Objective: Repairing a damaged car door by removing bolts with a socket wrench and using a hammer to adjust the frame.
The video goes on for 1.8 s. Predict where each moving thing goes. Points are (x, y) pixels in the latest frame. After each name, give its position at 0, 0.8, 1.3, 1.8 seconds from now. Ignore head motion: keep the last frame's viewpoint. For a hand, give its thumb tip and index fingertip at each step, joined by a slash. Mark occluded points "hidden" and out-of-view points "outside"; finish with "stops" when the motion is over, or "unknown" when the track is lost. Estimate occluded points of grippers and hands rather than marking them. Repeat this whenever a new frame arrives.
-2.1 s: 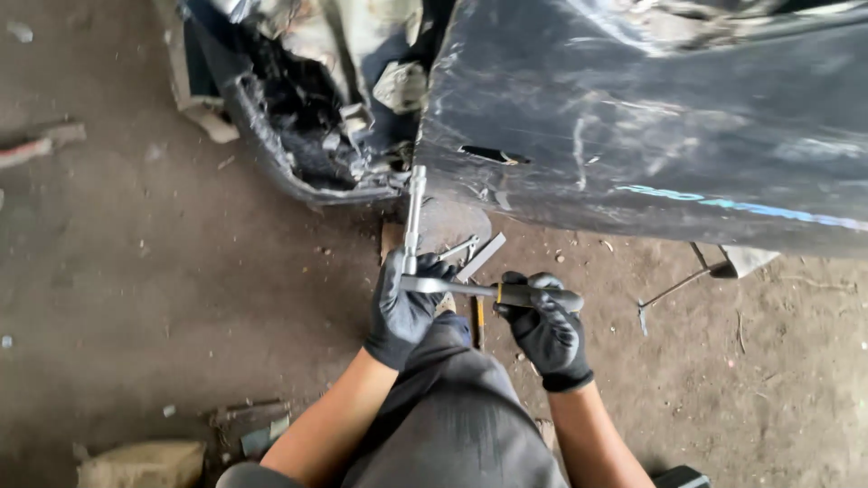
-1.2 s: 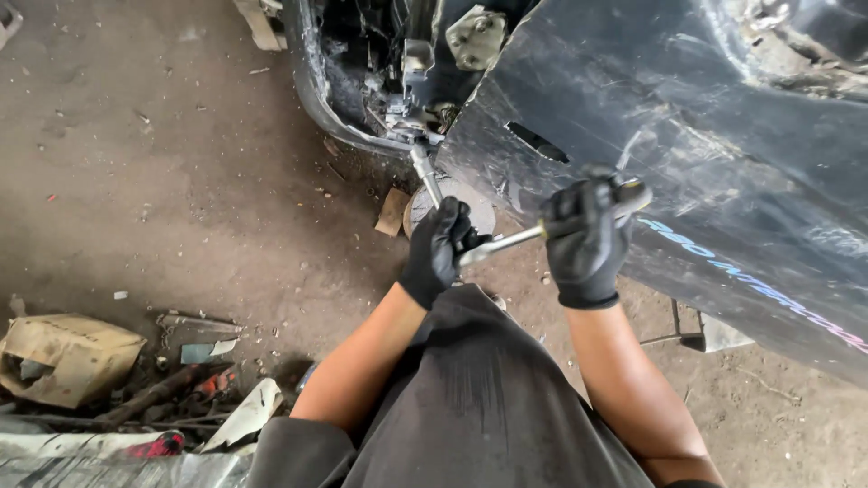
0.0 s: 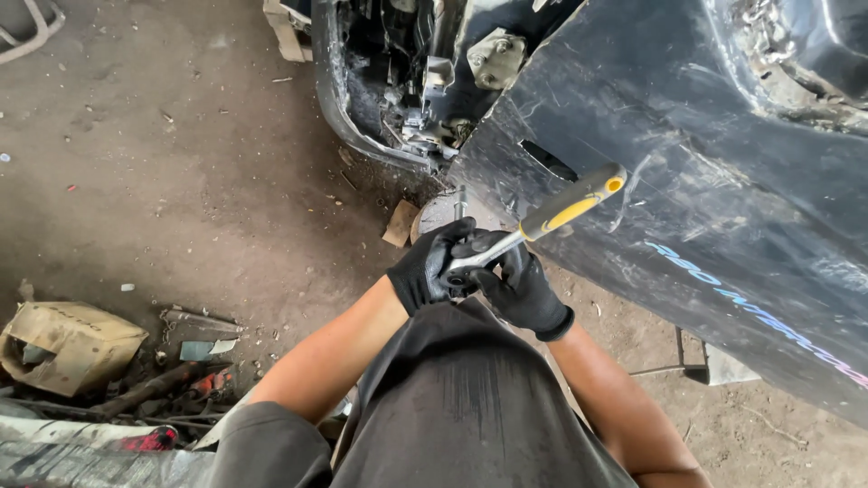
ratchet socket wrench with grey and yellow handle: (499, 247) (515, 224) (515, 215) (469, 212)
left hand: (469, 223)/(459, 243) (471, 196)/(482, 215) (469, 188)/(469, 192) (450, 184)/(469, 177)
right hand: (473, 274)/(470, 247) (481, 251)/(489, 230) (481, 239)/(489, 217) (518, 241)/(520, 205)

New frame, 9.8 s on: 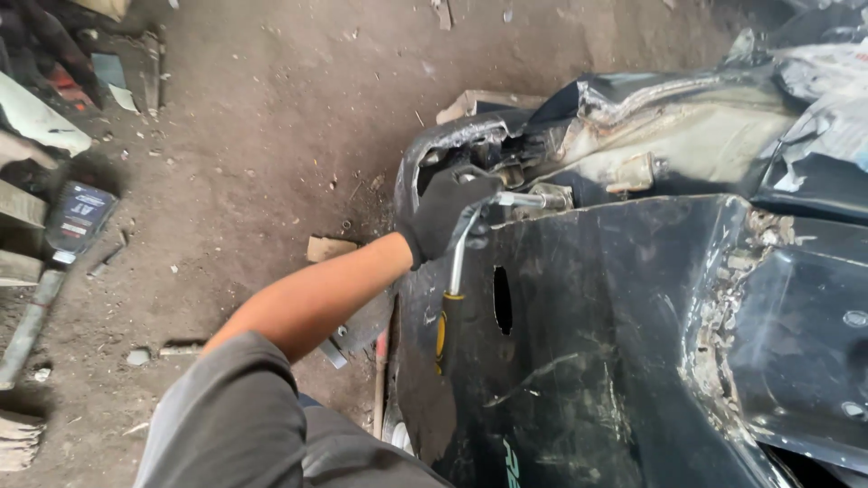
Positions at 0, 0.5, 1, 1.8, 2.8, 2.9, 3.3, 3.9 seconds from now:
ratchet socket wrench with grey and yellow handle: (458, 255) (445, 251) (450, 254) (454, 238) (485, 233) (446, 246) (459, 228) (456, 219)
left hand: (497, 181)/(492, 190) (499, 203)/(494, 199) (497, 202)/(492, 199) (483, 218)/(485, 208) (501, 215)/(515, 205) (494, 210)/(511, 214) (510, 203)/(511, 219) (505, 203)/(508, 218)

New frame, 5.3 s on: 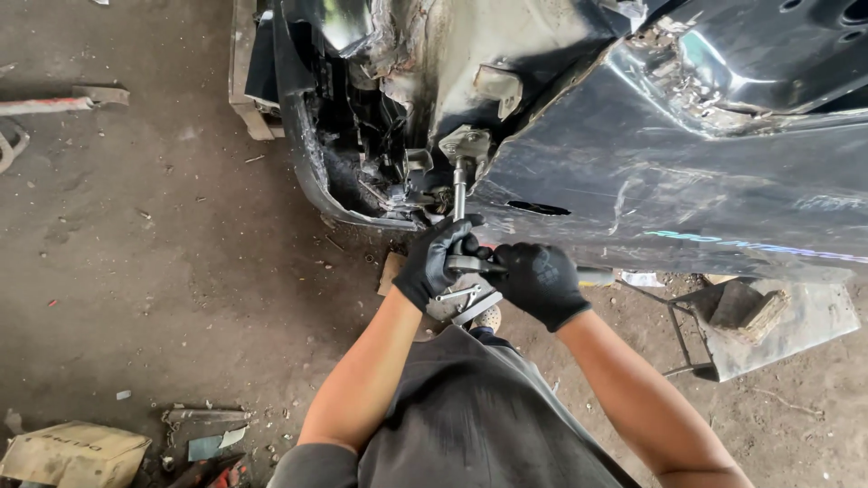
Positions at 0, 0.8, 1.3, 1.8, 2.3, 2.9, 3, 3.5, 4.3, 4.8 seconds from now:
ratchet socket wrench with grey and yellow handle: (486, 266) (462, 245) (475, 258) (468, 263) (461, 254) (466, 258) (467, 259) (466, 260) (435, 312) (440, 359)
left hand: (462, 227)/(476, 222) (468, 223)/(467, 226) (473, 215)/(480, 210) (464, 217)/(468, 213) (454, 209)/(476, 207) (468, 218)/(478, 218) (468, 216)/(478, 218) (467, 217)/(476, 222) (438, 267)/(451, 281) (438, 315)/(447, 332)
right hand: (487, 274)/(496, 261) (452, 272)/(456, 259) (478, 257)/(485, 252) (468, 270)/(478, 256) (453, 270)/(452, 248) (446, 274)/(450, 268) (446, 275)/(451, 271) (457, 276)/(464, 269) (431, 334)/(446, 283) (465, 397)/(472, 352)

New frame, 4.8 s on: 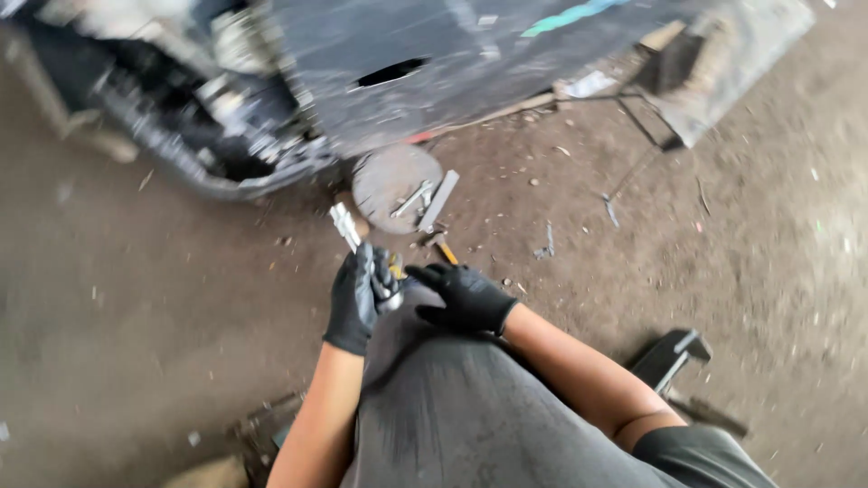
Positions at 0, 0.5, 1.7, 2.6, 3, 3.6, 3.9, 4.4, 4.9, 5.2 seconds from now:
ratchet socket wrench with grey and yellow handle: (385, 285) (524, 286) (412, 461) outside outside outside outside outside outside outside
left hand: (360, 246)/(380, 256) (524, 256)/(516, 280) outside outside outside outside outside outside (377, 453)/(378, 430) (385, 445)/(385, 425)
right hand: (422, 308)/(410, 263) (529, 328)/(550, 278) (383, 473)/outside outside outside outside outside outside outside outside

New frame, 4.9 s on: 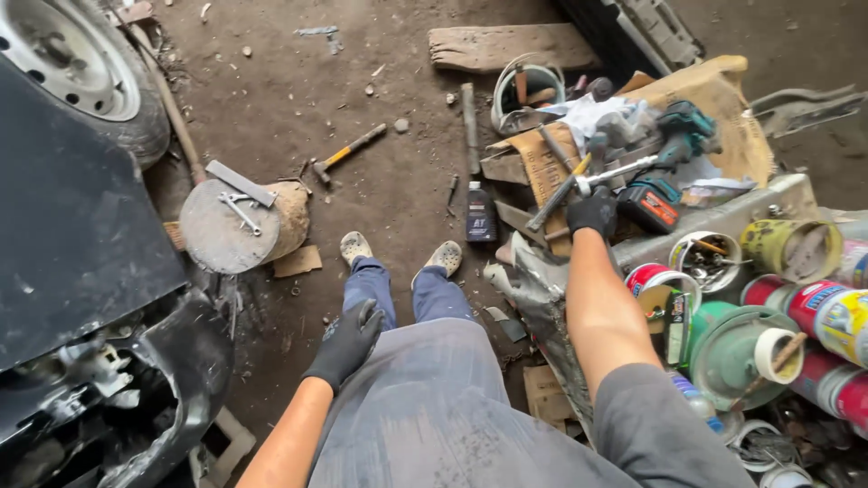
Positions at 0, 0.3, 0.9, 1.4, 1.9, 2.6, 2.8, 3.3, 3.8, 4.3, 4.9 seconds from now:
ball-peen hammer with yellow and black handle: (347, 150) (347, 150) (347, 150) (347, 150) (347, 150) (351, 128) (366, 139) (442, 251) (417, 197) (389, 61) outside
flat grey metal bar: (240, 183) (240, 183) (240, 183) (240, 183) (240, 183) (231, 167) (224, 172) (243, 150) (276, 110) (355, 14) outside
small silver spanner: (239, 198) (239, 198) (239, 198) (239, 198) (239, 198) (239, 172) (239, 159) (284, 140) (284, 140) (284, 140) hidden
left hand: (381, 310)/(373, 301) (383, 297)/(378, 290) (353, 282)/(343, 268) (295, 217)/(269, 200) (283, 201)/(268, 189) (246, 188)/(247, 179) (229, 191)/(230, 181) unknown
right hand: (578, 197)/(594, 195) (561, 196)/(600, 179) (413, 238)/(416, 222) (343, 178)/(344, 162) (341, 156)/(331, 143) (349, 133)/(347, 129) (362, 149)/(366, 140) (415, 274)/(433, 267) (391, 186)/(394, 181) (380, 24)/(345, 6) outside

